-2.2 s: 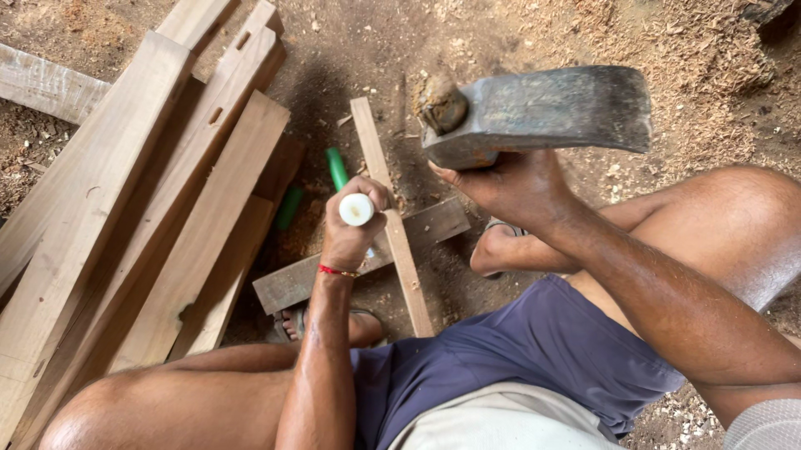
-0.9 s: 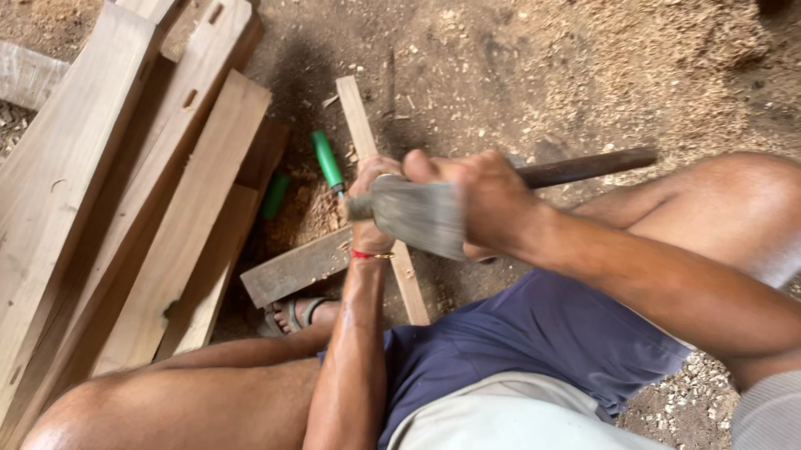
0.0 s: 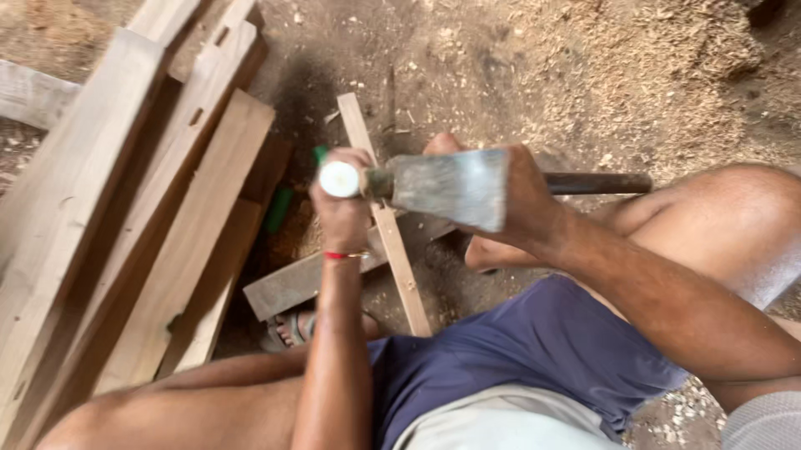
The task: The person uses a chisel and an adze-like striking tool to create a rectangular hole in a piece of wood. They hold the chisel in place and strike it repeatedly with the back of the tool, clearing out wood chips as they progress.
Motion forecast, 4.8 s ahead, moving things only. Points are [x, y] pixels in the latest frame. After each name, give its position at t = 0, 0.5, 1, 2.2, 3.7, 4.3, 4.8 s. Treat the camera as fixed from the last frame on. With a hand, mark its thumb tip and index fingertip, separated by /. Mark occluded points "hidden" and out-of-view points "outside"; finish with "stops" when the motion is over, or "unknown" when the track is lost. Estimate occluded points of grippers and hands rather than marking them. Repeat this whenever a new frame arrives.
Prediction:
steel adze with wooden handle: [463, 188] [528, 126] [509, 124] [461, 165] [490, 131] [492, 150] [449, 174]
white-handled wide chisel: [342, 181] [323, 152] [355, 149] [378, 148] [326, 152] [357, 168] [362, 159]
left hand: [370, 170]/[361, 169] [373, 164]/[351, 166] [402, 169]/[382, 170] [407, 161]/[400, 160] [371, 178]/[358, 165] [391, 189]/[383, 178] [406, 192]/[406, 167]
right hand: [423, 216]/[421, 172] [466, 177]/[470, 149] [446, 177]/[444, 145] [418, 161]/[429, 144] [451, 154]/[448, 136] [460, 191]/[458, 155] [412, 173]/[428, 151]

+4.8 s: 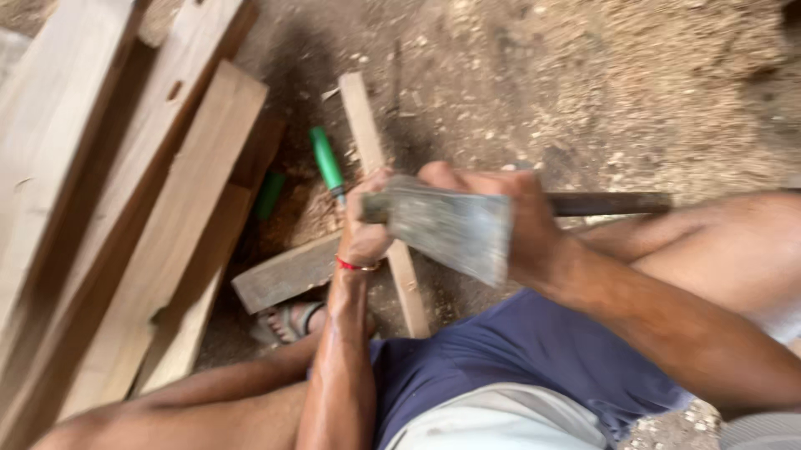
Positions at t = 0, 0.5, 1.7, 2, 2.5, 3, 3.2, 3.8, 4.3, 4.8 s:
steel adze with wooden handle: [469, 225] [511, 221] [505, 159] [498, 156] [495, 159] [497, 175] [496, 181] [494, 174] [584, 165] [456, 220]
white-handled wide chisel: [372, 205] [376, 198] [309, 219] stops
green-handled narrow chisel: [333, 179] [333, 179] [333, 179] [311, 167] [248, 143] [361, 142] [367, 142] [361, 167] [390, 216] [374, 246]
left hand: [412, 219]/[413, 191] [407, 192]/[401, 187] [318, 183]/[298, 158] [343, 179]/[317, 158] [331, 165]/[318, 160] [413, 173]/[394, 156] [411, 177]/[386, 171] [413, 192]/[389, 187] [435, 219]/[430, 195] [424, 238]/[432, 198]
right hand: [427, 220]/[446, 198] [462, 255]/[458, 210] [446, 172]/[451, 154] [440, 172]/[444, 157] [436, 176]/[440, 164] [433, 189]/[436, 169] [432, 194]/[436, 176] [430, 185]/[434, 169] [496, 148]/[489, 133] [465, 200]/[479, 173]

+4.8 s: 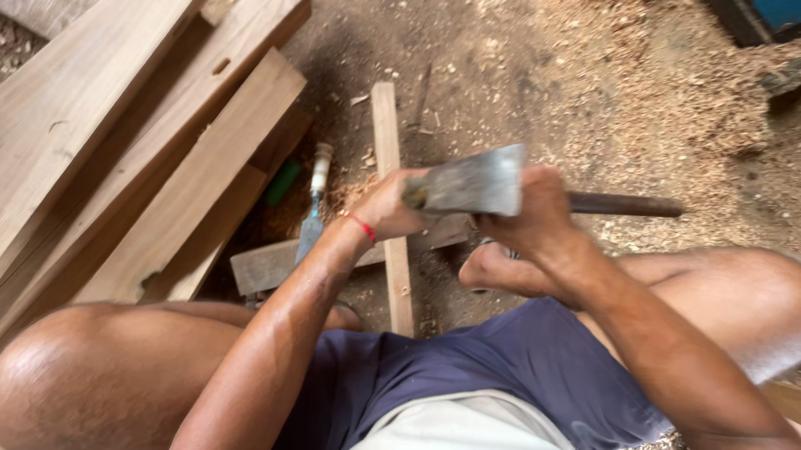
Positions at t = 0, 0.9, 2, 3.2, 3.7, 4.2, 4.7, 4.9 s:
steel adze with wooden handle: [494, 188] [674, 126] [492, 192] [532, 184] [547, 186] [536, 182] [533, 188] [522, 185]
green-handled narrow chisel: [411, 196] [383, 128] [415, 203] [368, 157] stops
green-handled chisel with worn end: [282, 184] [282, 184] [282, 184] [282, 184] [282, 184] [305, 182] [330, 153] [369, 157]
left hand: [441, 221]/[458, 187] [427, 128]/[403, 120] [451, 208]/[448, 185] [363, 159]/[344, 124] [298, 179]/[296, 168] [295, 197]/[289, 175] [336, 161]/[327, 140] [373, 162]/[366, 152]
right hand: [509, 169]/[526, 151] [595, 148]/[619, 127] [480, 181]/[474, 157] [477, 204]/[481, 186] [487, 203]/[488, 187] [482, 207]/[484, 189] [479, 216]/[479, 196] [472, 210]/[488, 205]

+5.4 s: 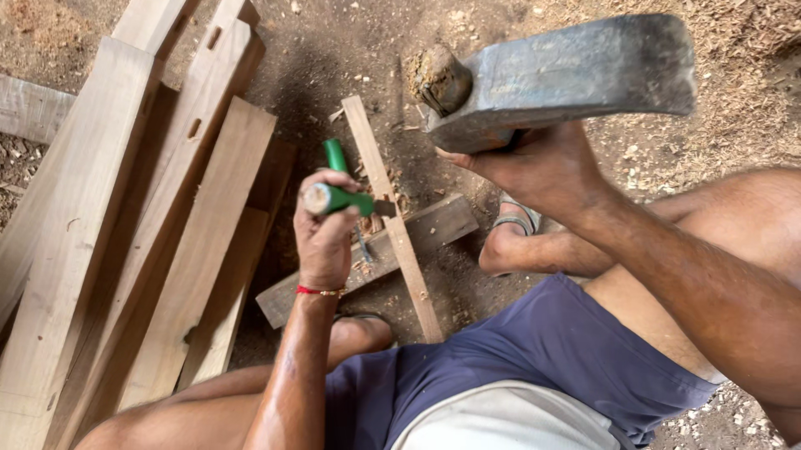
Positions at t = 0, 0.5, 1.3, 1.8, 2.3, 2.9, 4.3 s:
steel adze with wooden handle: [538, 85] [527, 95] [447, 206] [422, 201] [442, 204] [416, 201] [492, 112]
green-handled chisel with worn end: [350, 202] [369, 211] [361, 223] [367, 216] [357, 217] [368, 213] [358, 208]
left hand: [356, 214]/[339, 183] [395, 223]/[388, 209] [412, 212]/[403, 199] [420, 209]/[413, 182] [407, 206]/[403, 195] [412, 216]/[409, 194] [379, 214]/[374, 200]
right hand: [453, 159]/[464, 115] [456, 170]/[463, 140] [439, 206]/[449, 200] [444, 202]/[441, 195] [445, 216]/[435, 182] [443, 201]/[435, 193] [424, 187]/[425, 160]

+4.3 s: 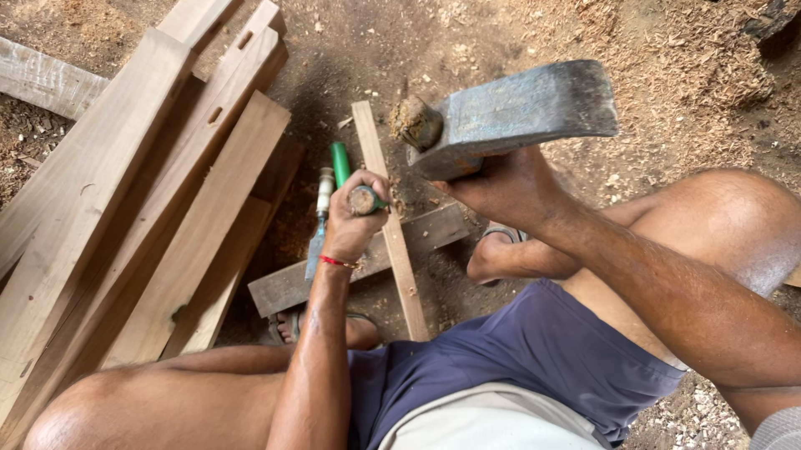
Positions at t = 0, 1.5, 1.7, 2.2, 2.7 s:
steel adze with wooden handle: [501, 121] [442, 214] [418, 217] [406, 189] [432, 178]
green-handled chisel with worn end: [368, 201] [361, 216] [367, 215] [364, 195] [361, 176]
left hand: [387, 211]/[384, 196] [405, 198]/[401, 186] [405, 195]/[402, 185] [402, 181]/[405, 179] [385, 181]/[378, 166]
right hand: [434, 182]/[437, 158] [442, 235]/[420, 173] [422, 222]/[414, 178] [424, 173]/[411, 157] [430, 173]/[422, 171]

